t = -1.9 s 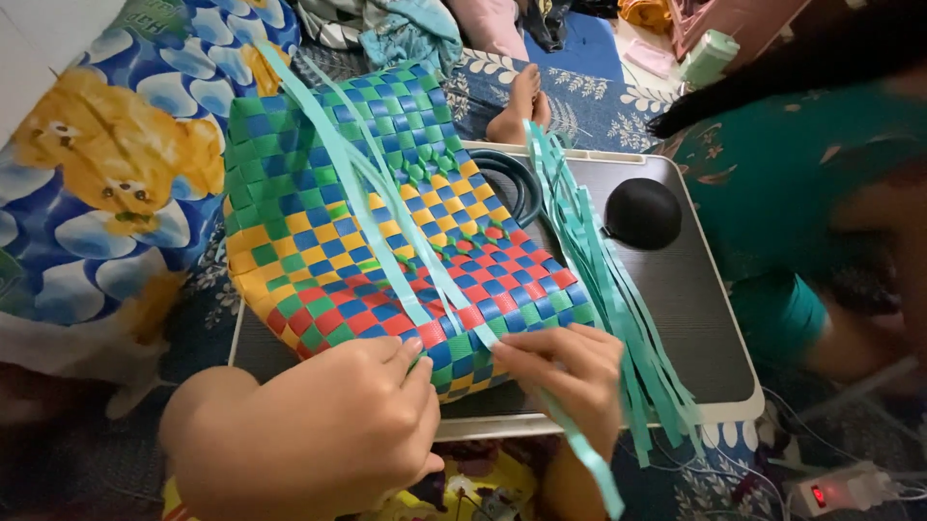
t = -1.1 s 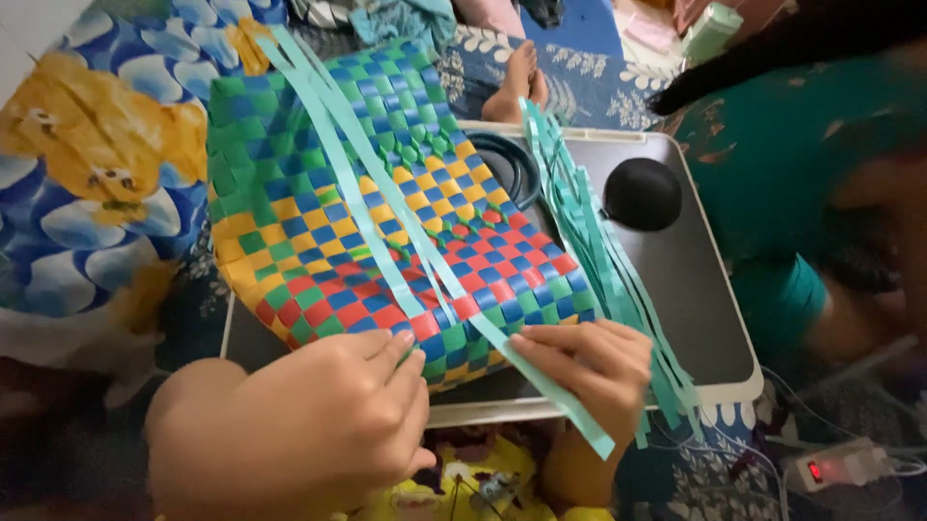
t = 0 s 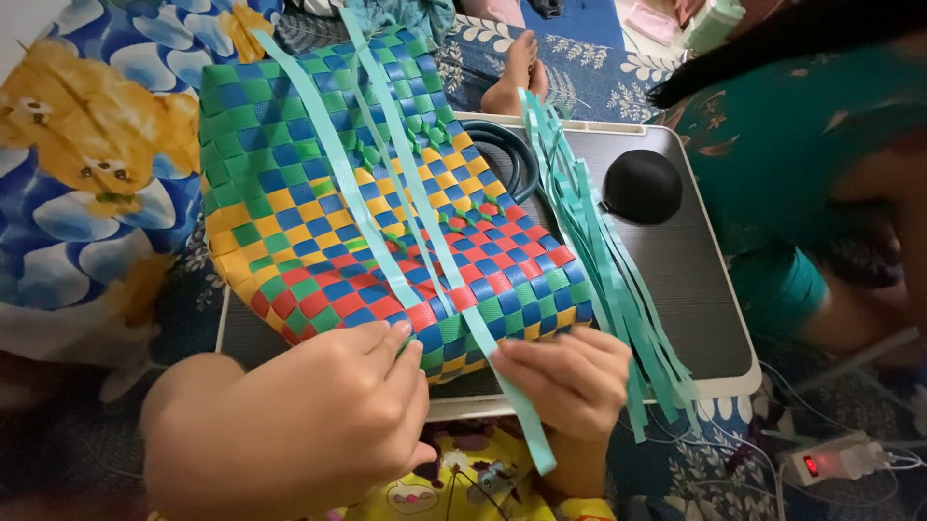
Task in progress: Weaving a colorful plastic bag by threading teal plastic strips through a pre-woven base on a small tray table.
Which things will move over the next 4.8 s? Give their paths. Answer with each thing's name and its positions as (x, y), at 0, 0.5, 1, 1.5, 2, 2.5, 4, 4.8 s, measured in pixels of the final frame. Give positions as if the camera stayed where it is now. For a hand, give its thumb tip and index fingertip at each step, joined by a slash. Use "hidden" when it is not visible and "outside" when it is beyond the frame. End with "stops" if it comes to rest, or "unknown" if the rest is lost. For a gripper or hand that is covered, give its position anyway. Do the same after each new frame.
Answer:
pale teal plastic strip: (417, 195) (384, 172) (388, 187) (388, 170) (410, 168) (410, 169) (400, 158) (400, 158)
right hand: (494, 371)/(490, 363) (496, 352)/(488, 352) (499, 388)/(502, 379) (472, 358)/(481, 346) (459, 333)/(464, 327) (478, 340)/(484, 332) (603, 283)/(614, 279) (710, 321)/(702, 310)

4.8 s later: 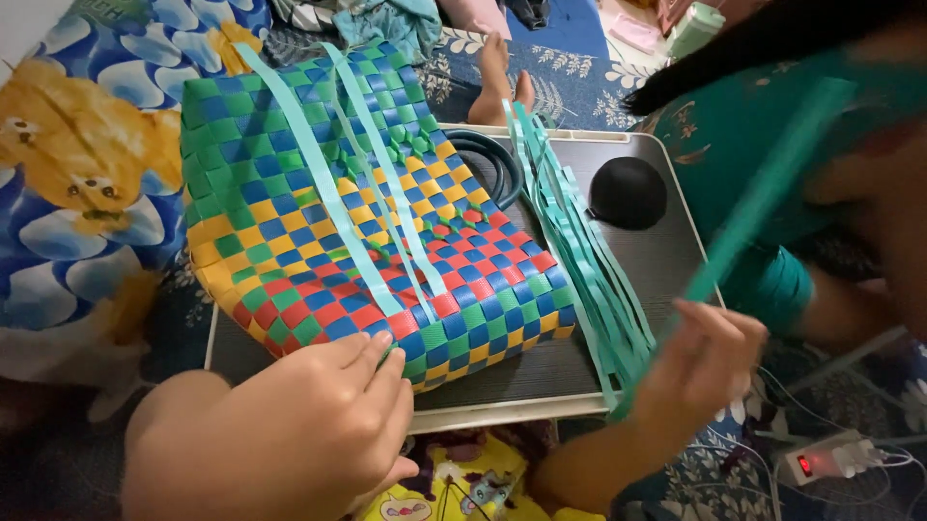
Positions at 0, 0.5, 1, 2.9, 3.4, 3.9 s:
teal plastic strip: (717, 263) (821, 403) (677, 359) (533, 486) (519, 478) (502, 472)
left hand: (415, 489)/(400, 383) (422, 485)/(408, 382) (425, 455)/(410, 389) (463, 450)/(405, 462) (454, 424)/(399, 453) (501, 460)/(442, 455)
right hand: (692, 321)/(684, 311) (818, 448)/(796, 426) outside/(702, 502) (614, 515)/(613, 471) (574, 494)/(567, 463) (510, 501)/(506, 456)

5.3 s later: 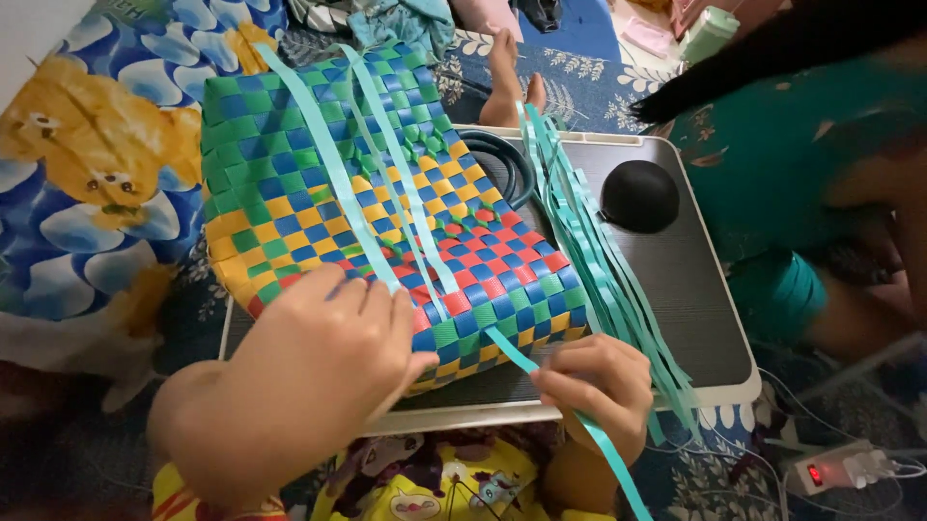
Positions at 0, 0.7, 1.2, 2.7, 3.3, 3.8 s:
teal plastic strip: (597, 434) (600, 438) (595, 433) (532, 439) (551, 436) (530, 386)
left hand: (431, 367)/(385, 325) (434, 373)/(360, 352) (434, 368)/(362, 355) (382, 327)/(363, 351) (386, 328)/(365, 346) (403, 324)/(365, 353)
right hand: (531, 384)/(530, 370) (549, 371)/(538, 358) (519, 361)/(517, 343) (487, 354)/(492, 346) (503, 375)/(507, 379) (504, 370)/(503, 371)

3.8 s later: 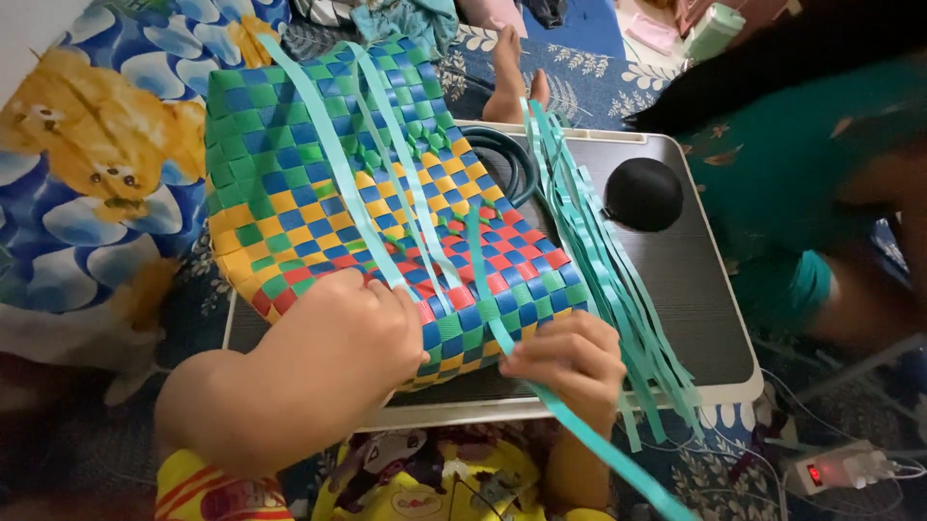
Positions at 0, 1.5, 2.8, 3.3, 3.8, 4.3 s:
teal plastic strip: (533, 384) (488, 310) (466, 252) (467, 252) (468, 237) (451, 216)
left hand: (406, 320)/(367, 349) (385, 326)/(365, 352) (420, 363)/(367, 337) (414, 362)/(367, 346) (413, 357)/(365, 337) (418, 355)/(370, 333)
right hand: (507, 368)/(506, 368) (503, 360)/(509, 352) (492, 364)/(496, 356) (519, 406)/(545, 405) (484, 380)/(491, 375) (508, 366)/(516, 366)

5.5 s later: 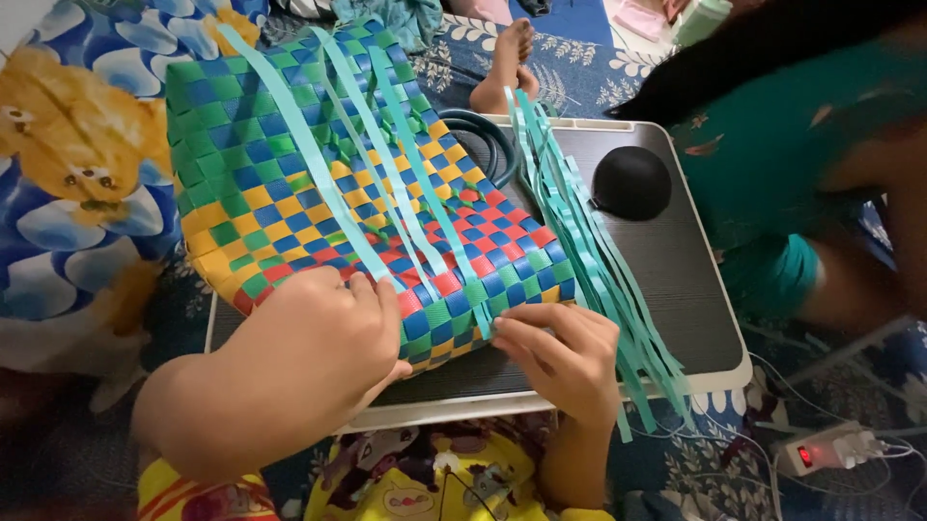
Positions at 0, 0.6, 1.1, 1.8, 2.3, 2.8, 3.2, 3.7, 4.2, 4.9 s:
teal plastic strip: (433, 195) (427, 180) (425, 177) (424, 173) (429, 170) (420, 157) stops
left hand: (413, 372)/(356, 315) (412, 371)/(353, 329) (409, 367)/(352, 334) (413, 372)/(355, 330) (416, 370)/(358, 329) (413, 370)/(364, 290) (413, 370)/(350, 310) (419, 366)/(347, 331) (421, 366)/(356, 312) (424, 364)/(356, 328)
right hand: (492, 335)/(498, 329) (479, 315)/(489, 311) (480, 326)/(485, 326) (481, 312)/(485, 317) (479, 310)/(482, 310) (498, 302)/(490, 299) (500, 302)/(485, 302) (590, 277)/(615, 255) (599, 283)/(603, 285) (617, 278)/(632, 281)

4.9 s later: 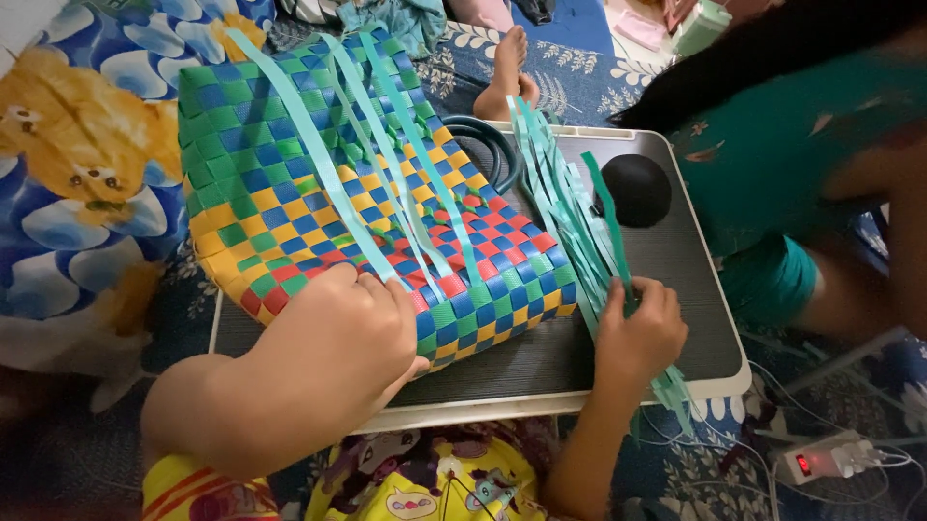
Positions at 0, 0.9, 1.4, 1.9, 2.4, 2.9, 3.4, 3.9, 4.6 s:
teal plastic strip: (621, 268) (670, 245) (691, 244) (483, 318) (412, 229) (404, 155) (512, 117) (485, 103) (439, 126)
left hand: (428, 366)/(362, 329) (425, 372)/(370, 330) (473, 253)/(372, 300) (553, 468)/(496, 371) (440, 236)/(418, 210) (401, 93)/(344, 141) (473, 163)/(431, 167) (414, 369)/(393, 325) (401, 364)/(409, 311)
right hand: (618, 284)/(633, 287) (684, 257)/(684, 240) (714, 300)/(730, 277) (545, 400)/(566, 355) (473, 369)/(462, 346) (524, 360)/(501, 369) (487, 228)/(492, 236) (463, 239)/(473, 243) (470, 243)/(479, 255)

